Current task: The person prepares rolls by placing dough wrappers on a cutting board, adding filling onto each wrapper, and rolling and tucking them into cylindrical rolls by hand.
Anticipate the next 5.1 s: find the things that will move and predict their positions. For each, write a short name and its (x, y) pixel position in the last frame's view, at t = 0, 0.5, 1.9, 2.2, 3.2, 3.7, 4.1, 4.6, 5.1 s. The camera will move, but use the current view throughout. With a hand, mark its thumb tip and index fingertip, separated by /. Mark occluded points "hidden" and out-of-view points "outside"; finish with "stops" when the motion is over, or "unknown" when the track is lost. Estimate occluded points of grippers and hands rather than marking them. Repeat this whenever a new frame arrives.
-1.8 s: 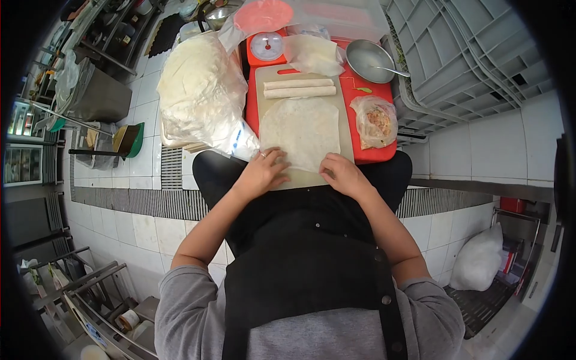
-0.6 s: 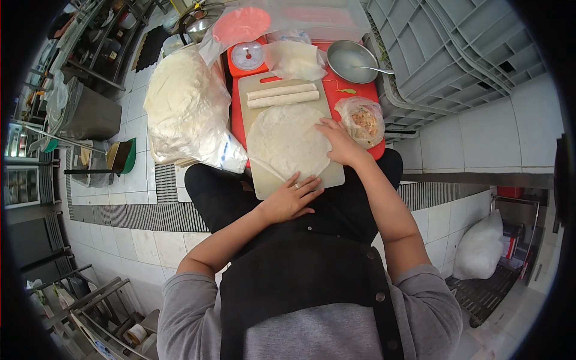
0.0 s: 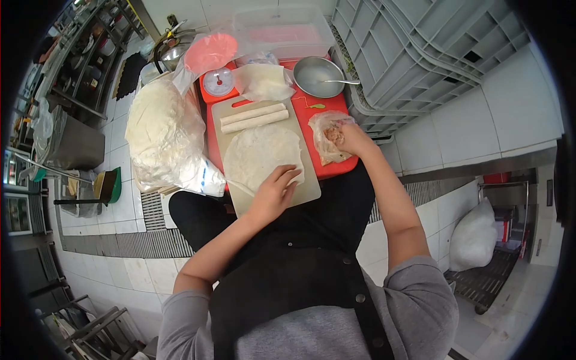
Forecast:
portion of minced filling: hidden (338, 145) (206, 52) stops
left hand: (295, 184)/(301, 170) (327, 168)/(327, 142) (295, 188)/(293, 161) (302, 185)/(301, 160) (292, 181)/(292, 157) (292, 180)/(291, 158) (303, 191)/(306, 168) (296, 187)/(297, 164) (206, 114)/(200, 98)
right hand: (338, 142)/(338, 134) (341, 150)/(336, 138) (207, 47)/(205, 43) (204, 40)/(201, 40) (210, 49)/(209, 45) (207, 45)/(208, 41) (232, 38)/(233, 33) (336, 139)/(336, 136) (279, 69)/(276, 66)

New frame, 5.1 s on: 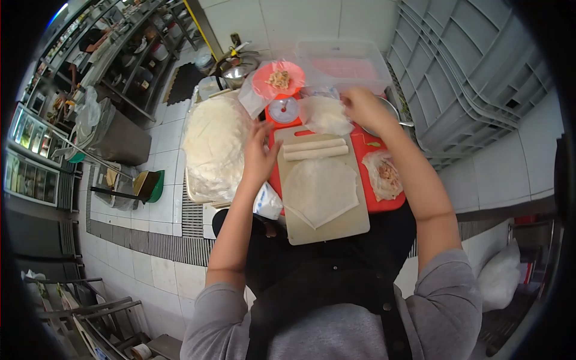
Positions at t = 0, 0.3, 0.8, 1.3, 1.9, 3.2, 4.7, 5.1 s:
portion of minced filling: (279, 80) (271, 82) (297, 59) (328, 155) (311, 198) (310, 201) (301, 207) (304, 207)
left hand: (277, 141)/(273, 125) (272, 109)/(273, 90) (277, 108)/(275, 98) (296, 156)/(303, 143) (295, 210)/(290, 198) (307, 212)/(300, 197) (303, 216)/(296, 202) (306, 214)/(299, 203)
right hand: (348, 109)/(345, 105) (274, 79)/(268, 70) (295, 69)/(290, 62) (328, 164)/(318, 151) (310, 203)/(310, 191) (314, 204)/(312, 193) (302, 208)/(301, 205) (304, 207)/(304, 203)

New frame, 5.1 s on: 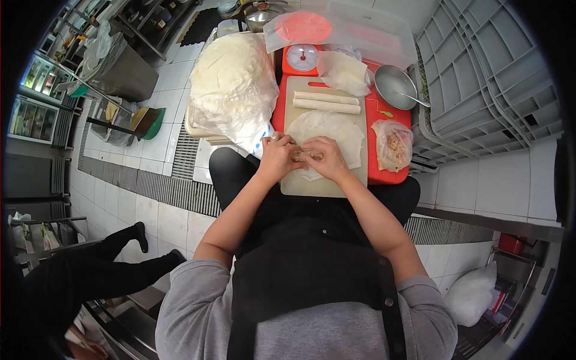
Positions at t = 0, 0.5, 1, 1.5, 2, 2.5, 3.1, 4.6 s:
portion of minced filling: (305, 155) (311, 156) (322, 152) (325, 152) (325, 152) (325, 155) (335, 152) (336, 152)
left hand: (305, 164)/(300, 151) (312, 165)/(308, 151) (319, 162)/(315, 151) (324, 161)/(321, 148) (325, 160)/(321, 150) (326, 163)/(321, 150) (335, 161)/(331, 150) (342, 160)/(341, 147)
right hand: (305, 155)/(305, 151) (317, 157)/(315, 152) (323, 156)/(322, 146) (328, 158)/(326, 150) (327, 155)/(327, 150) (331, 158)/(331, 153) (340, 158)/(339, 148) (351, 155)/(353, 149)

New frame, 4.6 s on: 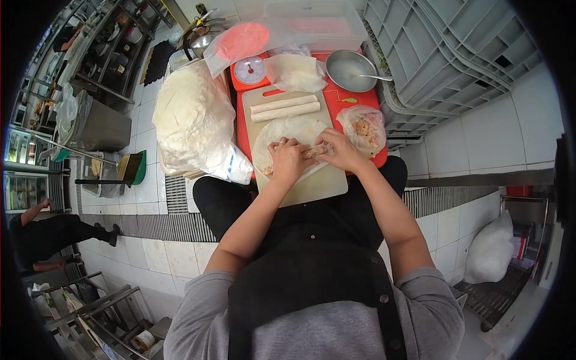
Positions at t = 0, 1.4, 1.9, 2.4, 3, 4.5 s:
portion of minced filling: (303, 156) (300, 159) (303, 157) (295, 160) (290, 163) hidden
left hand: (313, 162)/(308, 149) (321, 157)/(314, 149) (312, 164)/(305, 151) (302, 166)/(294, 158) (290, 172)/(282, 160) (261, 166)/(255, 165)
right hand: (319, 155)/(320, 148) (333, 150)/(330, 146) (329, 153)/(320, 147) (310, 160)/(307, 153) (304, 162)/(302, 158) (308, 143)/(305, 136)

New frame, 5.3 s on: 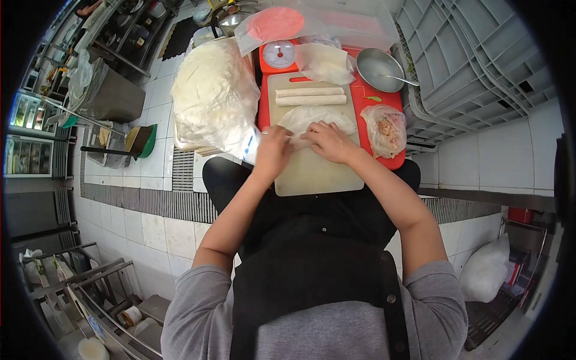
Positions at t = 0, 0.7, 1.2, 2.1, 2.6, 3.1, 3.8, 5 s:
thin round dough wrapper: (311, 130) (311, 137) (315, 136) (315, 137) (317, 136) (317, 140) (312, 151) (321, 148)
metal spoon: (400, 79) (400, 79) (400, 79) (400, 79) (400, 79) (400, 79) (400, 79) (393, 67)
left hand: (288, 144)/(290, 135) (303, 158)/(302, 146) (309, 160)/(306, 146) (344, 145)/(340, 137) (312, 154)/(311, 142) (302, 165)/(299, 145) (285, 166)/(289, 154) (284, 147)/(286, 133)
right hand: (314, 148)/(305, 139) (320, 150)/(313, 143) (328, 148)/(323, 141) (362, 137)/(345, 112) (332, 146)/(321, 135) (320, 160)/(310, 147) (337, 163)/(329, 156) (383, 53)/(368, 63)

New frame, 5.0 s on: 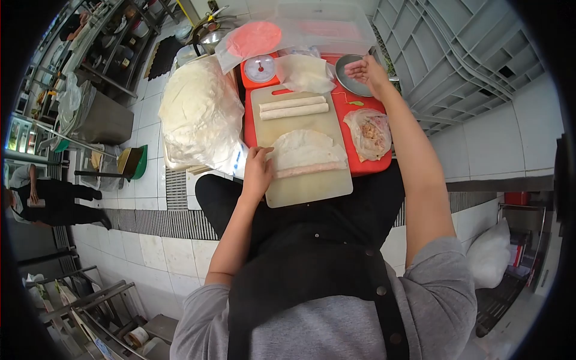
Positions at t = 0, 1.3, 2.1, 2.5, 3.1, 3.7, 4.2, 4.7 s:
metal spoon: (371, 70) (383, 78) stops
left hand: (271, 160)/(272, 146) (273, 161)/(271, 144) (280, 152)/(292, 136) (288, 148)/(303, 134) (291, 148)/(303, 131) (307, 144)/(314, 130) (326, 151)/(337, 140) (267, 153)/(271, 145)
right hand: (361, 57)/(346, 69) (305, 165)/(297, 143) (346, 75)/(350, 68) (355, 68)/(353, 77) (304, 159)/(302, 136) (336, 166)/(338, 154) (335, 166)/(338, 157) (332, 164)/(334, 159)

